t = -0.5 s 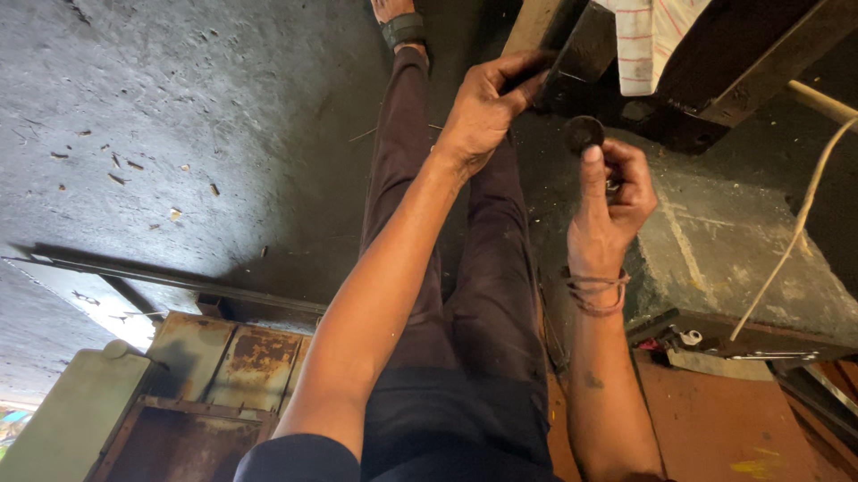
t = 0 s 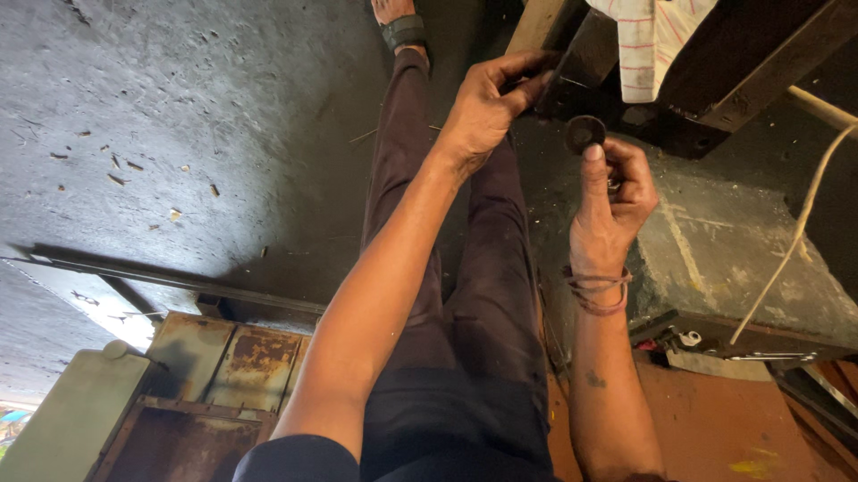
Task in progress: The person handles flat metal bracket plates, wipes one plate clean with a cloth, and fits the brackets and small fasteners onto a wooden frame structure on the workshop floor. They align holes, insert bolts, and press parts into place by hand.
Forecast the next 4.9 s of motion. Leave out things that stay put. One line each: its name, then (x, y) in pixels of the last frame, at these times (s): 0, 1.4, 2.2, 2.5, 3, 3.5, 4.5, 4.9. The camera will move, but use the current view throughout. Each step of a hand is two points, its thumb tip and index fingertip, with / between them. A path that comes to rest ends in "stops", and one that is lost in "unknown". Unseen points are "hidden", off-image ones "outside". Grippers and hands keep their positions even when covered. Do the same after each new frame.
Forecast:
large dark round washer: (583, 134) (585, 115) (601, 117) (572, 99) stops
small metal nut: hidden hidden hidden hidden (604, 200) (581, 174) (570, 111) (564, 120)
metal bolt: hidden (567, 100) (571, 101) (573, 101) (576, 102) (582, 109) hidden hidden
left hand: (549, 80)/(562, 58) (552, 70)/(567, 79) (555, 79)/(560, 93) (555, 76)/(552, 100) (555, 71)/(551, 97) (556, 93)/(579, 72) (555, 98)/(568, 88) (541, 97)/(554, 85)
right hand: (592, 152)/(592, 147) (596, 128)/(591, 135) (614, 130)/(609, 136) (583, 117)/(582, 126) (637, 159)/(599, 185) (564, 166)/(565, 174) (552, 116)/(585, 110) (538, 117)/(582, 124)

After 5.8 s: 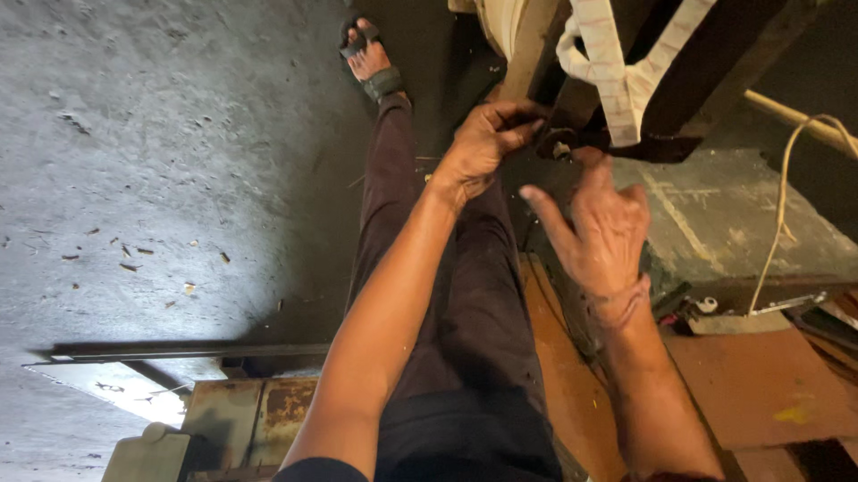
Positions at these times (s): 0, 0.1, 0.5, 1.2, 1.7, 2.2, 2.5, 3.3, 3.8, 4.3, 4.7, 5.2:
left hand: (533, 130)/(544, 112) (535, 133)/(545, 112) (541, 131)/(553, 112) (548, 132)/(559, 116) (548, 127)/(561, 114) (557, 114)/(557, 137) (557, 113)/(562, 129) (550, 125)/(560, 133) (557, 120)/(562, 133) (550, 116)/(558, 130) (494, 115)/(503, 138) (469, 250)/(480, 230)
right hand: (526, 194)/(577, 170) (529, 188)/(576, 165) (560, 159)/(574, 174) (565, 153)/(579, 171) (551, 167)/(589, 155) (562, 153)/(599, 135) (565, 151)/(604, 143) (565, 154)/(572, 143) (559, 151)/(579, 144) (551, 152)/(576, 145) (500, 200)/(521, 191) (507, 233)/(533, 214)

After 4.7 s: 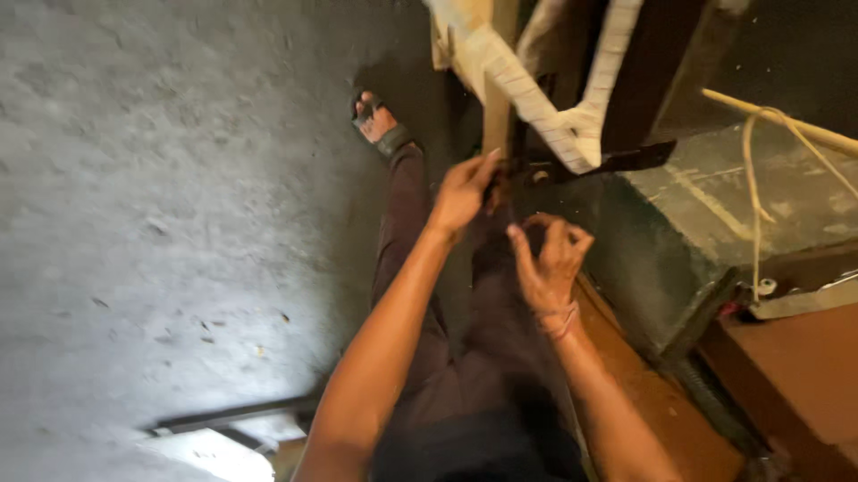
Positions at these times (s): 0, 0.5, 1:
left hand: (493, 156)/(507, 173) (490, 283)/(500, 261) (631, 168)/(685, 91)
right hand: (512, 232)/(530, 220) (527, 258)/(550, 236) (581, 292)/(589, 281)

